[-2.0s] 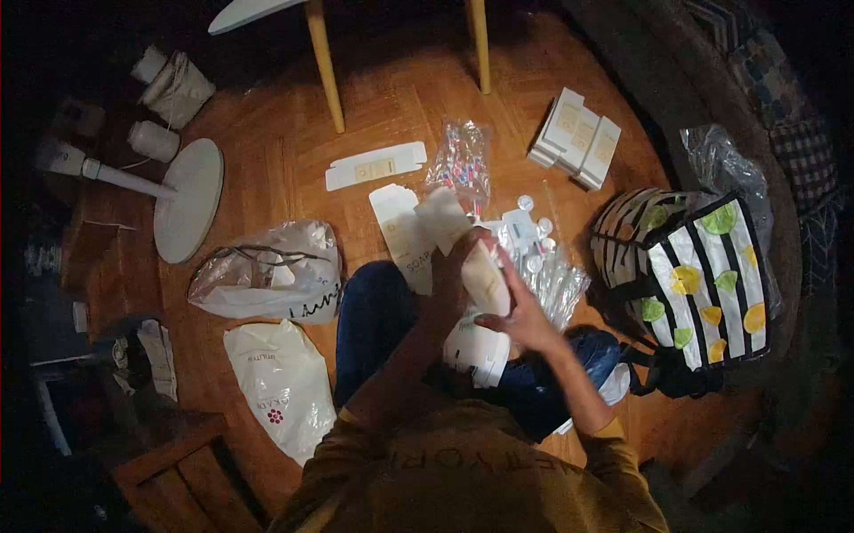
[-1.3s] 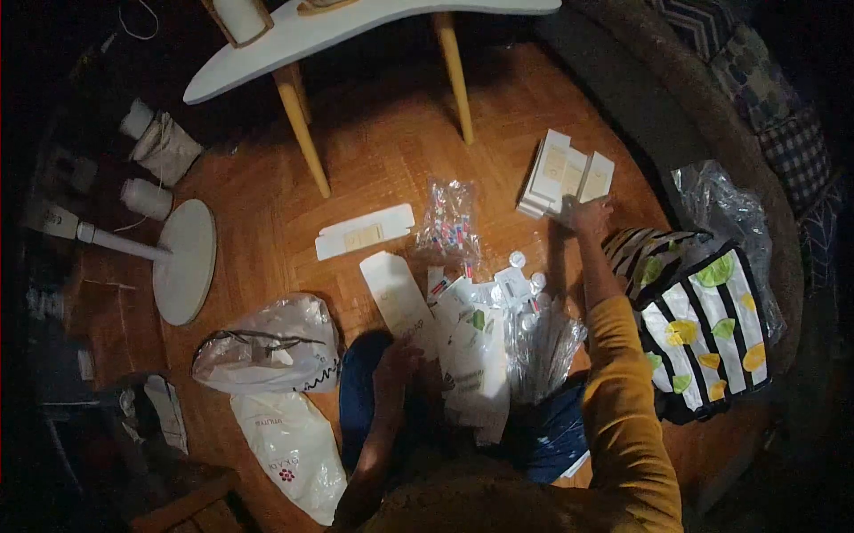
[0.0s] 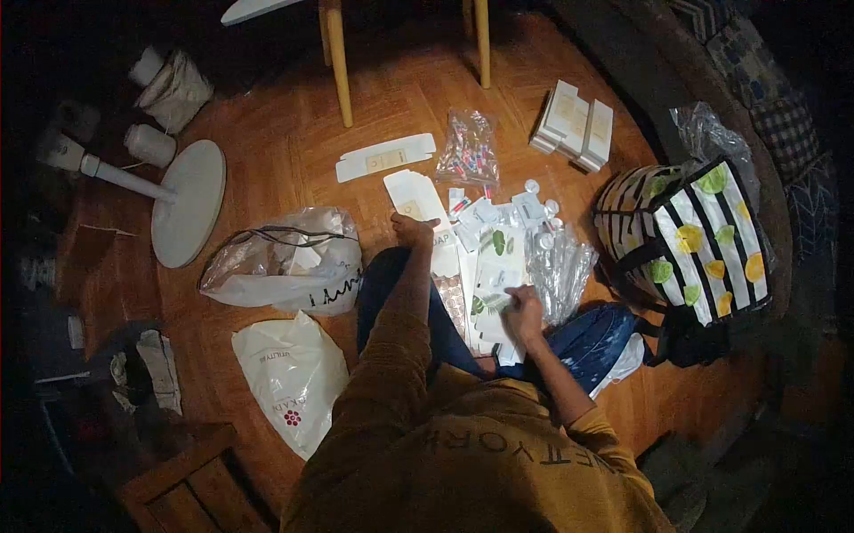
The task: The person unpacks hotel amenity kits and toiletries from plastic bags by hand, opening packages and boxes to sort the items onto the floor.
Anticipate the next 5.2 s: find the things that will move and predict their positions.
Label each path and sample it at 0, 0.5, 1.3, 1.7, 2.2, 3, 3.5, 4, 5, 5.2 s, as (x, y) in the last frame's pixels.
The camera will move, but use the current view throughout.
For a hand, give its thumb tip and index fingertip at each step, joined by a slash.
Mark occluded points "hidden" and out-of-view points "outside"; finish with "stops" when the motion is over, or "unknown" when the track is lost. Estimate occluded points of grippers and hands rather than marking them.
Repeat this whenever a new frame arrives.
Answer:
stack of flat white cartons: (419, 213) (423, 211) (421, 208) (413, 205) (419, 212) (461, 269) hidden hidden hidden hidden
flat carton with green leaf print: (495, 276) (491, 280) (494, 275) (494, 275) (505, 270) (438, 276) (430, 263) stops
flat white carton with gold label: hidden hidden hidden hidden hidden (528, 280) (519, 267) (471, 279) (485, 310) (487, 320)
white sachet marked SOAP: (444, 243) (444, 243) (443, 240) (510, 196) stops
left hand: (435, 223)/(394, 217) (429, 223)/(405, 213) (425, 217)/(414, 210) (416, 207)/(407, 201) (426, 220)/(414, 213) (448, 269)/(435, 258) (439, 262)/(420, 247) (450, 270)/(468, 261) (489, 305)/(505, 289) (465, 277)/(514, 294)
right hand: (509, 309)/(512, 288) (481, 285)/(481, 257) (448, 239)/(451, 220) (507, 249)/(530, 232) (517, 294)/(531, 285) (482, 301)/(495, 286) (517, 297)/(536, 285) (479, 310)/(474, 299) (520, 244)/(518, 234) (514, 253)/(510, 246)

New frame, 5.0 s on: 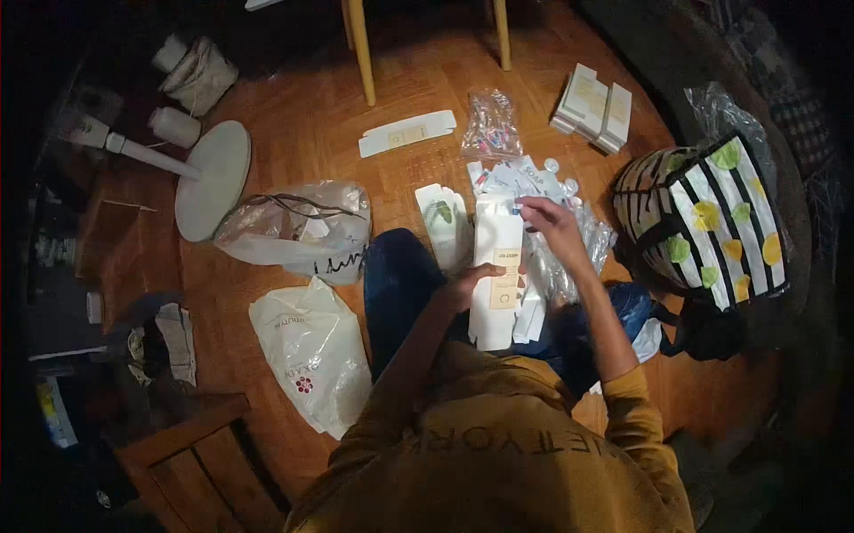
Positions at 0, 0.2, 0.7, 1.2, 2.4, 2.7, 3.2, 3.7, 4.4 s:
flat white carton with gold label: (498, 273) (500, 283) (500, 297) (516, 267) (520, 258) (521, 276) (498, 281) (512, 261) (255, 268)
small white printed sachet: hidden hidden hidden hidden hidden hidden (546, 229) (550, 209) (565, 228)
left hand: (502, 268)/(520, 256) (479, 240)/(528, 260) (495, 236)/(538, 273) (541, 270)/(532, 255) (523, 232)/(549, 246) (527, 247)/(543, 261) (495, 290)/(503, 301) (496, 305)/(492, 246) (264, 245)/(268, 231)
right hand: (534, 209)/(532, 200) (528, 218)/(524, 212) (523, 233)/(522, 236) (545, 217)/(550, 219) (533, 215)/(532, 212) (544, 214)/(535, 221) (537, 236)/(532, 229) (561, 201)/(554, 194) (575, 223)/(569, 217)

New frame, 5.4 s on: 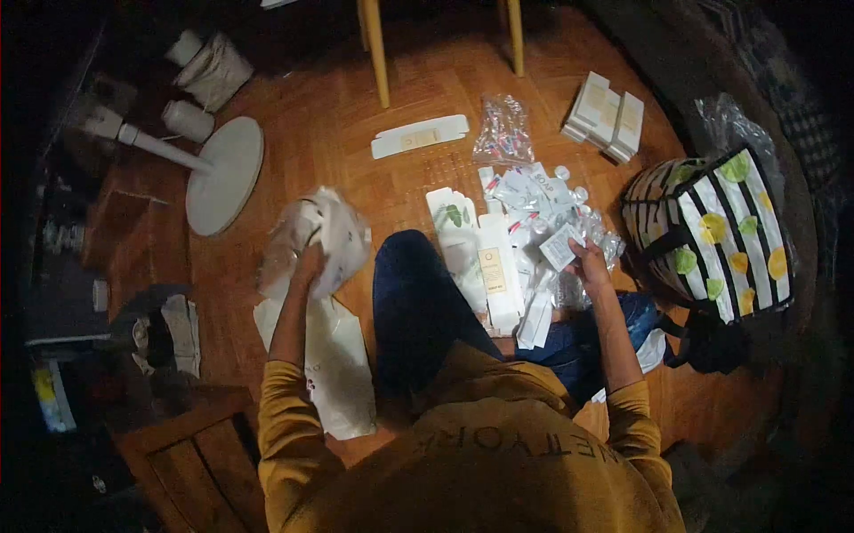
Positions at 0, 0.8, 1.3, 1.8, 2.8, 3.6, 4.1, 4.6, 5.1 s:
flat white carton with gold label: (324, 233) (300, 273) (311, 235) stops
white folding carton with gold label: (495, 272) (495, 272) (496, 277) (524, 284) (530, 254) (536, 296) (545, 320) (535, 328) (564, 325)
translucent plastic bag with black script: (318, 245) (299, 291) (291, 276) stops
small white printed sachet: (562, 247) (548, 217) hidden hidden hidden hidden hidden hidden hidden
left hand: (316, 239)/(308, 239) (288, 299)/(300, 311) (445, 267)/(411, 228) (529, 297)/(534, 281) (537, 216)/(539, 222) (526, 238)/(524, 244) (555, 269)/(557, 266) (545, 285)/(556, 283) (592, 322)/(599, 312)
right hand: (571, 238)/(569, 236) (532, 242)/(541, 230) (502, 258)/(517, 254) (546, 257)/(553, 218) (556, 277)/(545, 277) (557, 303)/(565, 278) (576, 273)/(568, 271) (570, 278)/(567, 273) (610, 297)/(599, 272)

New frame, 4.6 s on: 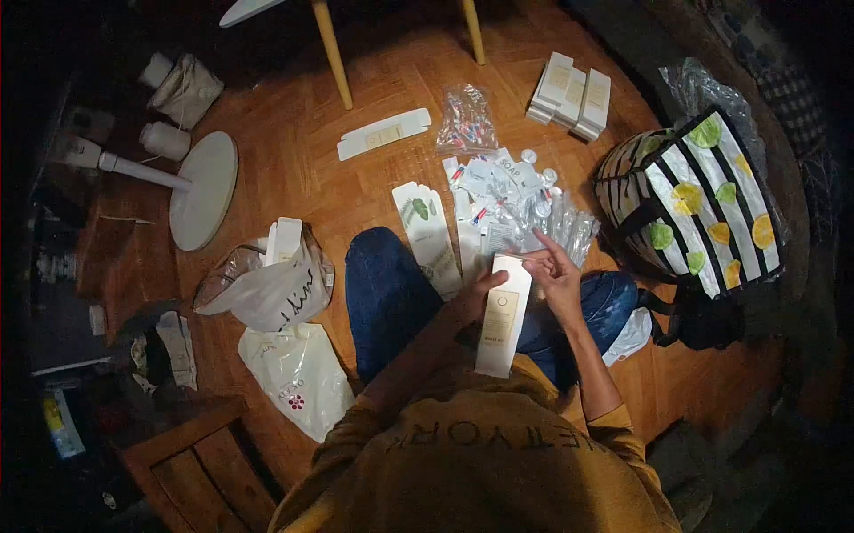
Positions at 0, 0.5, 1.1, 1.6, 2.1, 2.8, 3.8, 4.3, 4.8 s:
white folding carton with gold label: (503, 316) (521, 311) (525, 313) (519, 309) (521, 311) (498, 319) (490, 229) (490, 240) (472, 243)
toothbrush in clear wrapper: hidden hidden hidden hidden hidden hidden (548, 232) (523, 228) hidden
small round white toiletry: hidden hidden hidden hidden hidden (553, 191) (553, 191) (553, 191) (548, 170)
left hand: (506, 271)/(519, 268) (548, 307)/(558, 295) (550, 321)/(566, 293) (543, 305)/(561, 289) (536, 278)/(560, 285) (499, 262)/(533, 293) (495, 254)/(470, 216) (501, 257)/(474, 223) (486, 257)/(452, 232)
right hand: (530, 262)/(527, 257) (562, 279)/(548, 254) (561, 260)/(545, 249) (558, 260)/(543, 248) (569, 263)/(562, 244) (513, 273)/(510, 247) (545, 224)/(547, 212) (514, 223)/(518, 219) (543, 179)/(550, 171)

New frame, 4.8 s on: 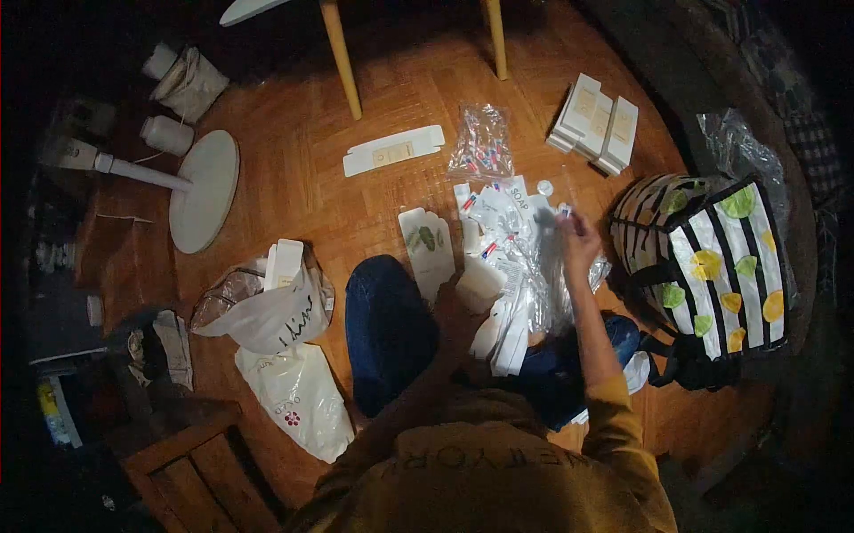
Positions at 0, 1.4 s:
white folding carton with gold label: (479, 285) (503, 299)
left hand: (492, 304)/(460, 275) (528, 323)/(502, 276)
right hand: (559, 222)/(567, 215) (510, 298)/(497, 267)

